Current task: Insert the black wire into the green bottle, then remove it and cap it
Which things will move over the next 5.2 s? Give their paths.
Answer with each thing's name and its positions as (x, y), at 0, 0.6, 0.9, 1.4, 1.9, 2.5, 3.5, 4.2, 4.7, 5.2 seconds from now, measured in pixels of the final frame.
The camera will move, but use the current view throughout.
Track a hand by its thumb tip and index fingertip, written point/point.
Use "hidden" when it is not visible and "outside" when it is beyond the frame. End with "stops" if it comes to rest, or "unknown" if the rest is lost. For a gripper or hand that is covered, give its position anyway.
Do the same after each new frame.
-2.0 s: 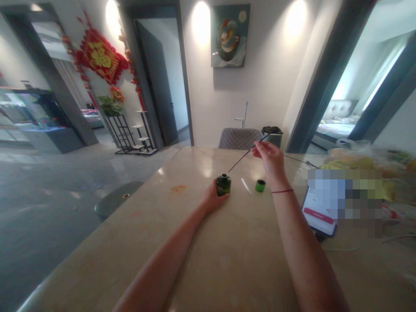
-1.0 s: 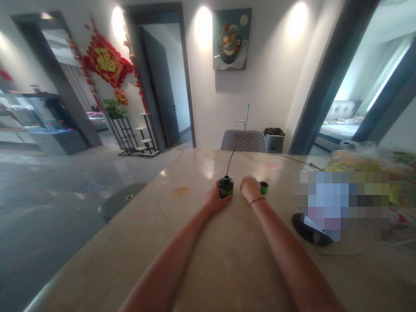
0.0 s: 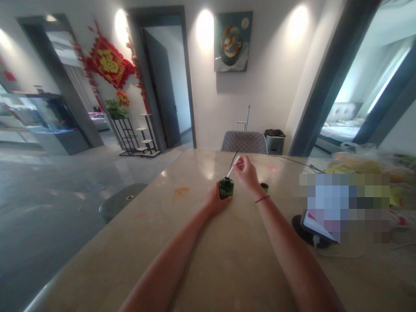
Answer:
green glass bottle: (226, 189) (226, 190) (226, 190) (226, 189) (226, 190) (227, 190) (228, 191) (228, 188) (226, 179) (225, 176)
short white stick: (231, 170) (228, 176) (228, 176) (228, 178) hidden hidden (227, 167) stops
left hand: (231, 198)/(223, 183) (231, 198)/(223, 184) (231, 199)/(223, 184) (231, 198)/(223, 184) (231, 199)/(224, 185) (232, 200)/(224, 186) (215, 198)/(221, 189) (222, 197)/(218, 182) stops
right hand: (235, 165)/(237, 162) (226, 176)/(226, 179) (227, 177)/(226, 179) (229, 175)/(227, 177) (222, 186)/(226, 179) (226, 189)/(226, 180) (228, 205)/(223, 189) (226, 201)/(227, 187) (225, 189)/(226, 179) (225, 189)/(234, 174)

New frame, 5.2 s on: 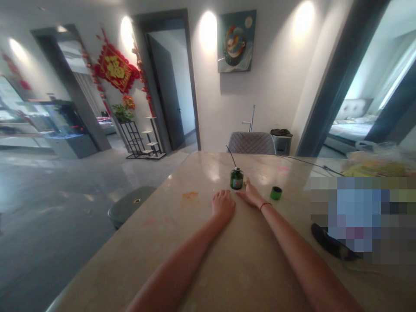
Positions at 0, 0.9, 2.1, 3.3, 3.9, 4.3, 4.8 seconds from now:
green glass bottle: (237, 179) (237, 179) (237, 179) (237, 179) (237, 179) (237, 179) (232, 196)
short white stick: (238, 169) (238, 169) (250, 185) (252, 200) stops
green bottle cap: (276, 192) (276, 192) (276, 192) (276, 192) (252, 159) (237, 165) (232, 179)
left hand: (232, 201)/(230, 193) (229, 195)/(228, 196) (227, 196)/(223, 205) (228, 196)/(223, 205) (228, 195)/(223, 204) (228, 196)/(223, 205) (235, 202)/(229, 192)
right hand: (236, 193)/(244, 176) (245, 181)/(245, 175) (247, 179)/(248, 183) (258, 175)/(260, 174) (248, 165)/(253, 159) (234, 170)/(238, 164) (232, 188)/(231, 179)

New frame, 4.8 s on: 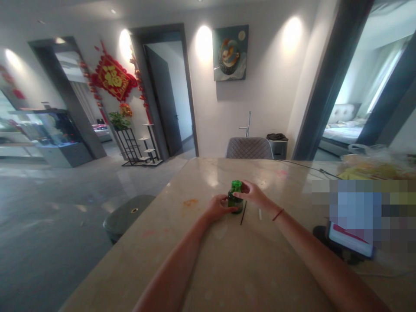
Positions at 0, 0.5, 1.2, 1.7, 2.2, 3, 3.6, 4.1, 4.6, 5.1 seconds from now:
green glass bottle: (235, 202) (236, 201) (233, 187) (233, 187) (233, 187) (233, 187) (231, 199) (237, 202) stops
thin black wire: (244, 211) (244, 211) (244, 211) (246, 207) (253, 209) stops
short white stick: (259, 212) (259, 212) (260, 211) (252, 209) (258, 204) stops
green bottle cap: (237, 186) (237, 181) (237, 181) (237, 181) (237, 181) (234, 172) (234, 187) (242, 189) (251, 188) (256, 188)
left hand: (237, 209)/(231, 198) (237, 210)/(233, 200) (226, 198)/(224, 196) (236, 206)/(236, 197) (214, 186)/(216, 203) (233, 199)/(219, 184) (238, 205)/(220, 183) (245, 205)/(230, 187) (245, 203)/(233, 192) (246, 204)/(232, 193)
right hand: (234, 194)/(232, 185) (252, 181)/(245, 182) (260, 202)/(260, 198) (246, 202)/(248, 197) unknown

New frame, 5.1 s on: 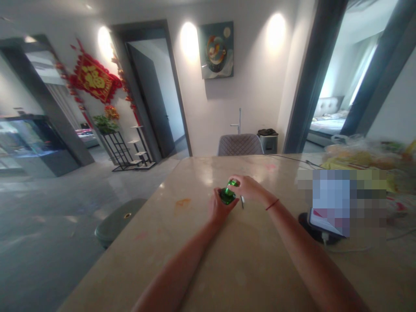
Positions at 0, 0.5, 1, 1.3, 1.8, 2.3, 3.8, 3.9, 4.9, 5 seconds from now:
short white stick: (243, 199) (243, 199) (243, 199) (243, 199) (243, 199) (243, 199) (241, 189) (244, 182) (232, 183) (231, 184)
green bottle cap: (233, 184) (234, 184) (233, 186) (233, 185) (233, 185) (256, 182) hidden hidden (260, 191) (260, 191)
left hand: (236, 200)/(222, 190) (238, 201)/(224, 194) (238, 201)/(224, 194) (237, 201)/(224, 194) (237, 200)/(224, 194) (237, 199)/(224, 193) (232, 204)/(217, 184) (233, 204)/(220, 184) (236, 205)/(227, 188) (236, 205)/(226, 188)
right hand: (229, 187)/(228, 184) (230, 189)/(229, 176) (232, 193)/(229, 180) (230, 189)/(231, 177) (233, 191)/(230, 183) (253, 185)/(254, 179) (247, 187)/(247, 185) (246, 180)/(246, 180) (235, 180)/(234, 180) (239, 180)/(240, 182)

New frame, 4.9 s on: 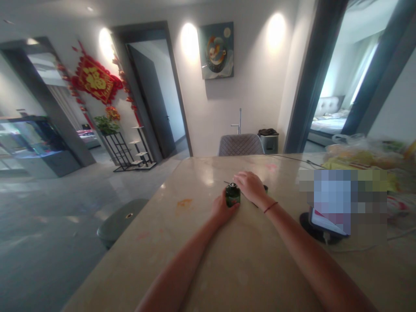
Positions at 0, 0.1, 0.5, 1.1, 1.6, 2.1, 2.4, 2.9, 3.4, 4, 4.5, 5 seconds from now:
green glass bottle: (233, 195) (233, 195) (233, 195) (233, 195) (233, 196) (233, 195) (234, 196) (231, 188) (230, 180) stops
thin black wire: (244, 194) (244, 194) (244, 194) (250, 161) (229, 171) stops
short white stick: (233, 183) (233, 184) (233, 184) (233, 184) (233, 184) (233, 184) (233, 184) (233, 184) hidden hidden hidden (228, 170)
left hand: (238, 205)/(228, 188) (238, 205)/(228, 188) (238, 205)/(227, 188) (238, 205)/(227, 187) (238, 205)/(227, 187) (237, 207)/(230, 189) (224, 205)/(231, 194) (226, 202)/(224, 194) (226, 202)/(224, 194) (223, 200)/(221, 184) (222, 202)/(227, 185) (226, 200)/(225, 203)
right hand: (236, 180)/(236, 180) (241, 180)/(241, 182) (249, 196)/(249, 195) (245, 168)/(244, 167) (243, 174)/(243, 169) (234, 195)/(233, 181) (234, 207)/(231, 192) (231, 200)/(230, 189) (229, 190)/(230, 178) (246, 201)/(241, 182) (253, 206)/(238, 191) (229, 172)/(231, 168)

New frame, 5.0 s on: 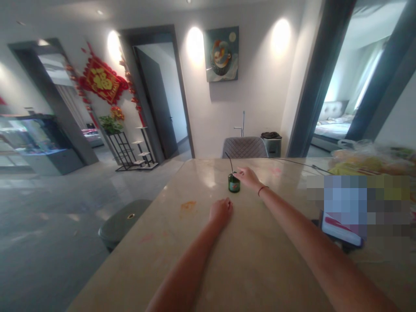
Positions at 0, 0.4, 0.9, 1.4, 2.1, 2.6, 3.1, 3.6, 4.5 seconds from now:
green glass bottle: (234, 183) (234, 183) (234, 183) (234, 183) (234, 183) (234, 183) (234, 183) (233, 195) (237, 200)
thin black wire: (231, 162) (232, 161) (233, 157) (246, 152) (254, 204) stops
short white stick: (235, 172) (234, 169) (238, 159) (245, 150) (258, 207) stops
green bottle cap: (270, 197) (270, 197) (270, 197) (270, 197) (270, 197) (266, 195) (236, 165) (234, 180) (237, 186)
left hand: (231, 203)/(230, 206) (231, 205)/(230, 207) (231, 205)/(230, 207) (231, 205)/(230, 207) (231, 204)/(230, 207) (232, 204)/(230, 206) (231, 204)/(231, 206) (235, 204)/(226, 195) (241, 211)/(232, 201)
right hand: (235, 175)/(236, 171) (234, 164)/(234, 165) (237, 157)/(237, 160) (246, 149)/(244, 155) unknown

